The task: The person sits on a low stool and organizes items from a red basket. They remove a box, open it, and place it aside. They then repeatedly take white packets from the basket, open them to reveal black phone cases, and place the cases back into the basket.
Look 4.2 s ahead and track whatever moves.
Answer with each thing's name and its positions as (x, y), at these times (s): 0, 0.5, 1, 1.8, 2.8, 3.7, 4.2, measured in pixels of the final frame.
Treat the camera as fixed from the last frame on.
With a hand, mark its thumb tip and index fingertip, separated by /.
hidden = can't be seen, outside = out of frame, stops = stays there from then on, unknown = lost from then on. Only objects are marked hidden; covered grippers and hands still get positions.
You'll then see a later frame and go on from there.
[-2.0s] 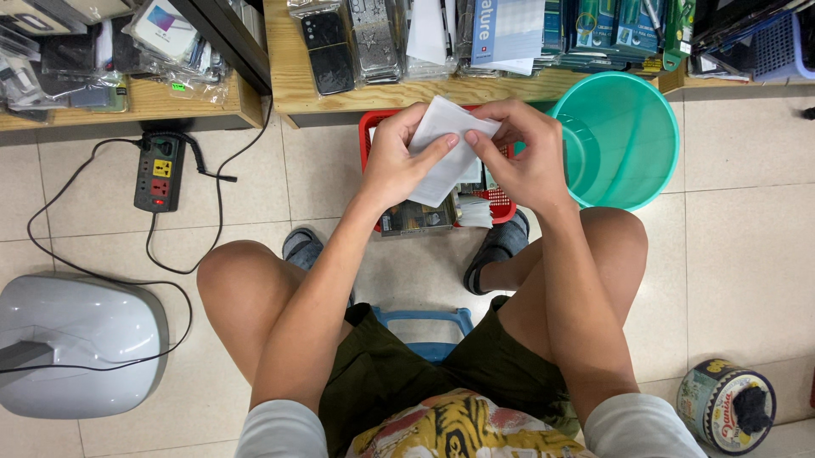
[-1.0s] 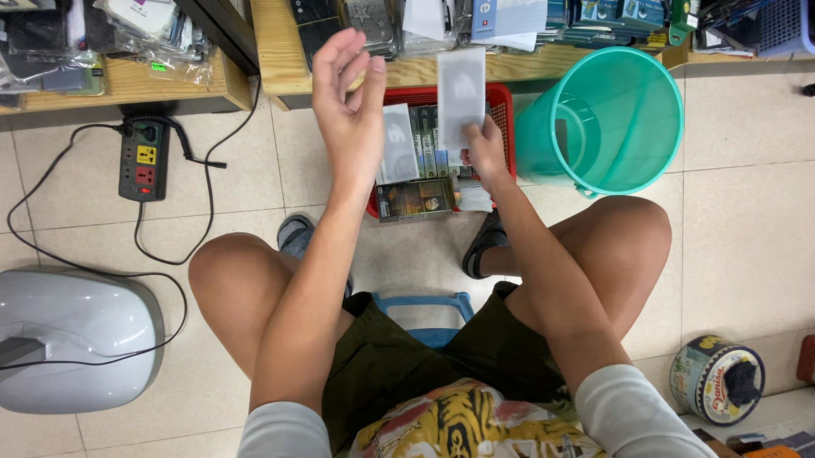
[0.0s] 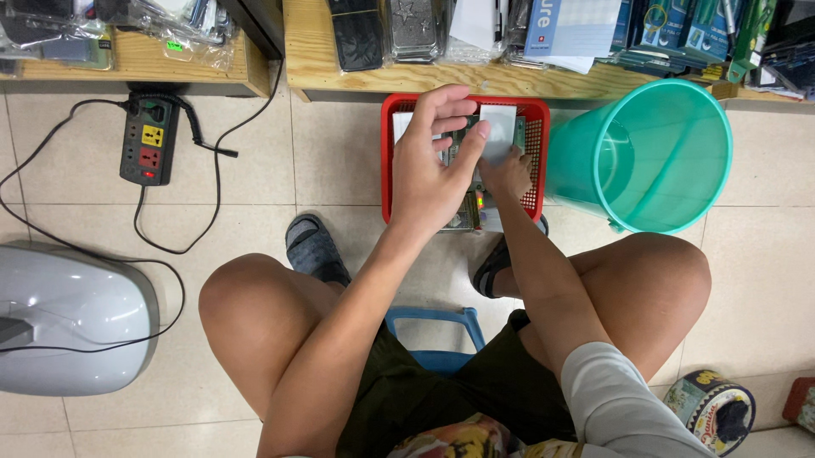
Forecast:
white paper sleeve packet: (497, 135) (502, 153) (502, 153) (502, 153) (502, 153) hidden hidden
white WEKOME paper sleeve: hidden hidden (454, 94) (481, 160) (508, 192) (523, 238) (506, 222)
black screen protector with gorilla print: hidden hidden hidden hidden (551, 151) (637, 183) (744, 123)
left hand: (487, 128)/(468, 95) (484, 129)/(475, 101) (470, 120)/(414, 78) (498, 123)/(492, 140) (533, 176)/(519, 193) (543, 238)/(541, 232) (531, 221)/(522, 222)
right hand: (477, 158)/(514, 149) (445, 141)/(459, 141) (470, 96)/(475, 101) (480, 238)/(482, 255) (608, 155)/(586, 142) (667, 245)/(602, 151) outside/(808, 75)

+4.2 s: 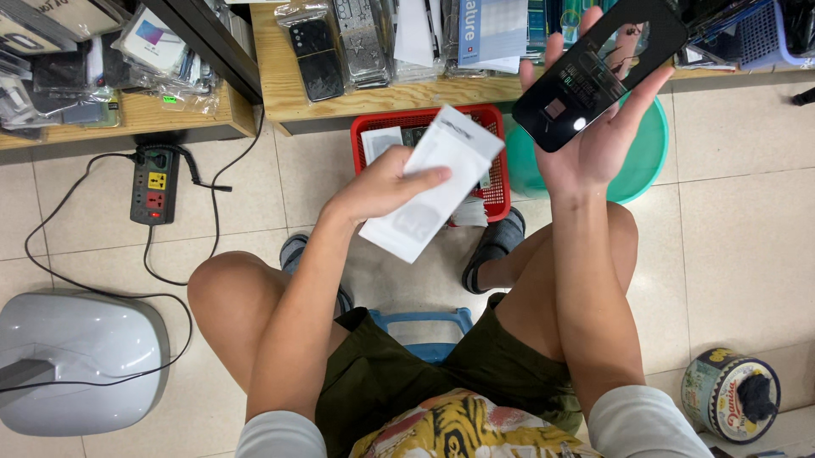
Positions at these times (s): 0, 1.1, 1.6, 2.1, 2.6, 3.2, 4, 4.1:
white WEKOME paper sleeve: (432, 183) (400, 105) (399, 101) (400, 103) (402, 101) (413, 109) (398, 108) (397, 108)
black screen protector with gorilla print: (599, 70) (440, 135) (439, 134) (442, 136) (446, 133) (435, 116) (429, 118) (428, 117)
left hand: (447, 176)/(449, 184) (415, 105)/(415, 137) (411, 107)/(413, 133) (413, 111)/(413, 139) (417, 112)/(417, 143) (421, 123)/(431, 131) (405, 109)/(406, 125) (404, 109)/(405, 125)
right hand: (659, 79)/(632, 24) (472, 115)/(421, 113) (470, 117)/(413, 116) (476, 118)/(426, 115) (484, 117)/(429, 115) (426, 144)/(447, 94) (458, 139)/(467, 99) (457, 138)/(467, 99)

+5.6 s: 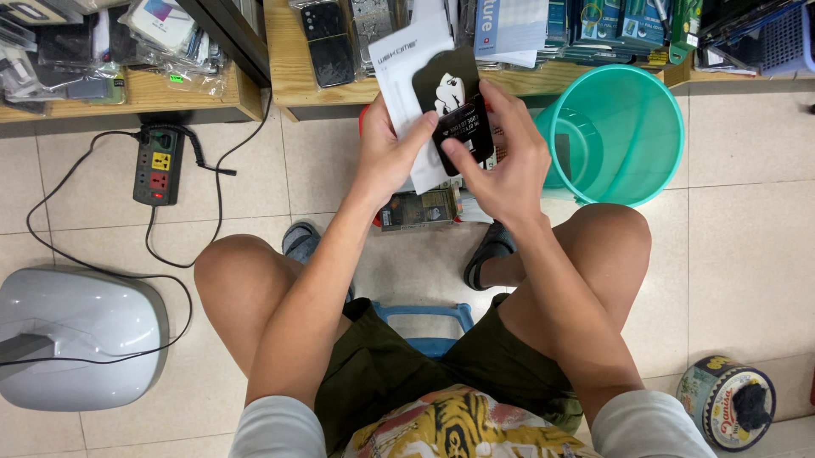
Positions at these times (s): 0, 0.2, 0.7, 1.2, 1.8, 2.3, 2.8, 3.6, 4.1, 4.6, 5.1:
white WEKOME paper sleeve: (413, 104) (418, 121) (442, 151) (470, 159) (458, 170) (448, 170) (442, 163) (449, 136) (432, 139) (467, 123) (465, 141)
black screen protector with gorilla print: (455, 111) (459, 112) (586, 71) (560, 68) (495, 109) (474, 116) hidden hidden hidden hidden hidden
left hand: (433, 114)/(426, 95) (411, 89)/(421, 79) (435, 104)/(441, 112) (464, 125)/(441, 150) (468, 135)/(474, 142) (462, 127)/(465, 139) (455, 116)/(457, 103) (462, 143)/(448, 94) (437, 113)/(436, 88) (389, 88)/(390, 78) (412, 99)/(414, 91)
right hand: (448, 138)/(483, 84) (440, 149)/(477, 88) (589, 81)/(596, 68) (553, 84)/(572, 73) (491, 123)/(494, 117) (504, 112)/(470, 100) (466, 138)/(473, 115) (460, 145)/(472, 132) (478, 119)/(504, 82) (487, 135)/(481, 131) (480, 154)/(486, 147)

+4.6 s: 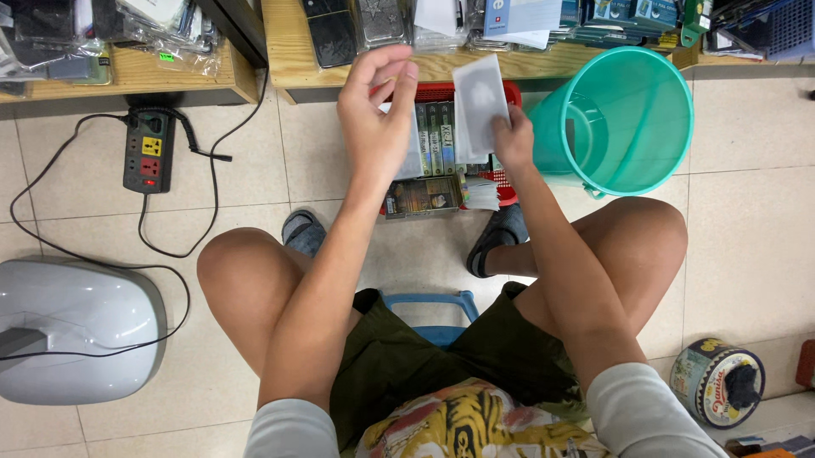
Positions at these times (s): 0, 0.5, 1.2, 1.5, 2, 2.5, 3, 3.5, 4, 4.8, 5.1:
white WEKOME paper sleeve: (481, 107) (473, 125) (468, 109) (483, 130) stops
white WEKOME paper sleeve: hidden hidden hidden hidden hidden (411, 78) (440, 106) (477, 104) (471, 106) (467, 144) (470, 138)
left hand: (410, 68)/(412, 57) (435, 80)/(437, 71) (431, 74)/(431, 59) (436, 75)/(433, 63) (435, 83)/(433, 64) (463, 79)/(418, 60) (473, 90)/(443, 71) (491, 138)/(464, 68) (462, 146)/(462, 80) (487, 122)/(478, 130) (487, 127)/(480, 125)
right hand: (498, 120)/(491, 115) (487, 139)/(492, 132) (461, 140)/(485, 125) (429, 132)/(432, 133) (416, 105)/(422, 109) (429, 119)/(442, 116) (457, 170)/(462, 158) (520, 91)/(512, 87) (536, 80)/(535, 89) (517, 94)/(518, 98) (533, 84)/(528, 88)

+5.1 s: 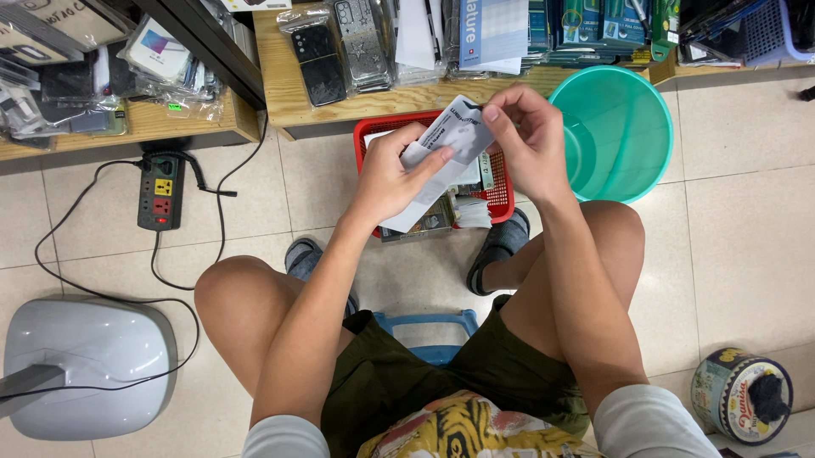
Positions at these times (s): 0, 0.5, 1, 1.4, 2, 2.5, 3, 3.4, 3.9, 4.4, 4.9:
white WEKOME paper sleeve: (436, 163) (432, 175) (427, 181) (427, 182) (443, 207) (401, 147) (400, 110) (389, 97) stops
black screen protector with gorilla print: (474, 108) (470, 123) (456, 130) (452, 135) (482, 128) (512, 109) (463, 130) (466, 128) (437, 147) stops
left hand: (447, 152)/(442, 150) (450, 153)/(432, 165) (456, 163)/(446, 135) (447, 157)/(447, 150) (453, 172)/(459, 176) (383, 101)/(388, 96) (403, 114)/(406, 120) (385, 95)/(408, 103) (404, 103)/(421, 128) (404, 103)/(417, 132) (402, 104)/(414, 132)
right hand: (489, 110)/(486, 114) (484, 114)/(486, 120) (462, 138)/(473, 135) (461, 136)/(470, 129) (493, 170)/(459, 102) (553, 94)/(499, 62) (498, 107)/(443, 106) (511, 104)/(453, 97) (469, 120)/(411, 142) stops

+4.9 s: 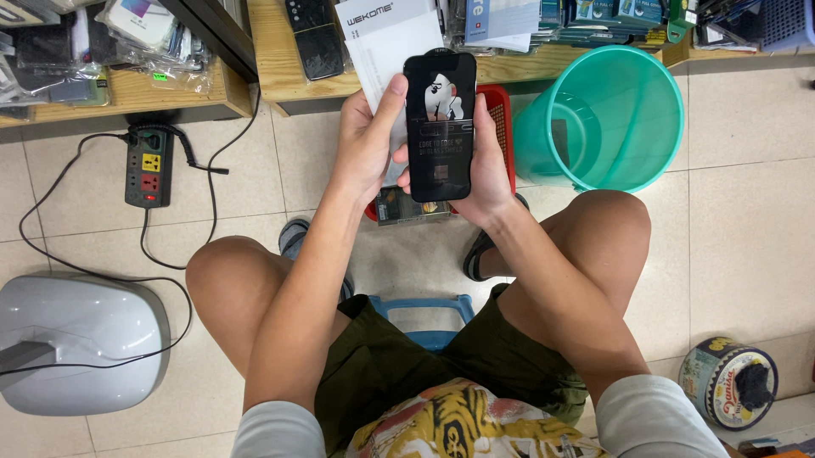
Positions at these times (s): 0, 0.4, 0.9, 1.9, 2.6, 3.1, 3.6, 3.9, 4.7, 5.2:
white WEKOME paper sleeve: (395, 74) (396, 73) (396, 76) (397, 92) (388, 89) (403, 93) (400, 118) (428, 133) (449, 146) (452, 144)
black screen protector with gorilla print: (439, 125) (439, 124) (441, 125) (431, 94) (428, 96) (445, 103) (499, 89) (564, 61) (553, 52) (544, 52)
left hand: (403, 80)/(415, 111) (404, 80)/(415, 112) (405, 82)/(415, 111) (408, 90)/(403, 119) (404, 85)/(380, 121) (424, 101)/(406, 125) (391, 78)/(394, 111) (419, 89)/(428, 102) (458, 119)/(458, 129) (461, 124)/(460, 135)
right hand: (482, 101)/(412, 124) (480, 101)/(407, 127) (485, 104)/(411, 125) (434, 126)/(461, 76) (458, 122)/(466, 89) (434, 128)/(478, 82) (502, 99)/(489, 71) (577, 56)/(565, 49) (567, 57)/(578, 48) (557, 61)/(566, 52)

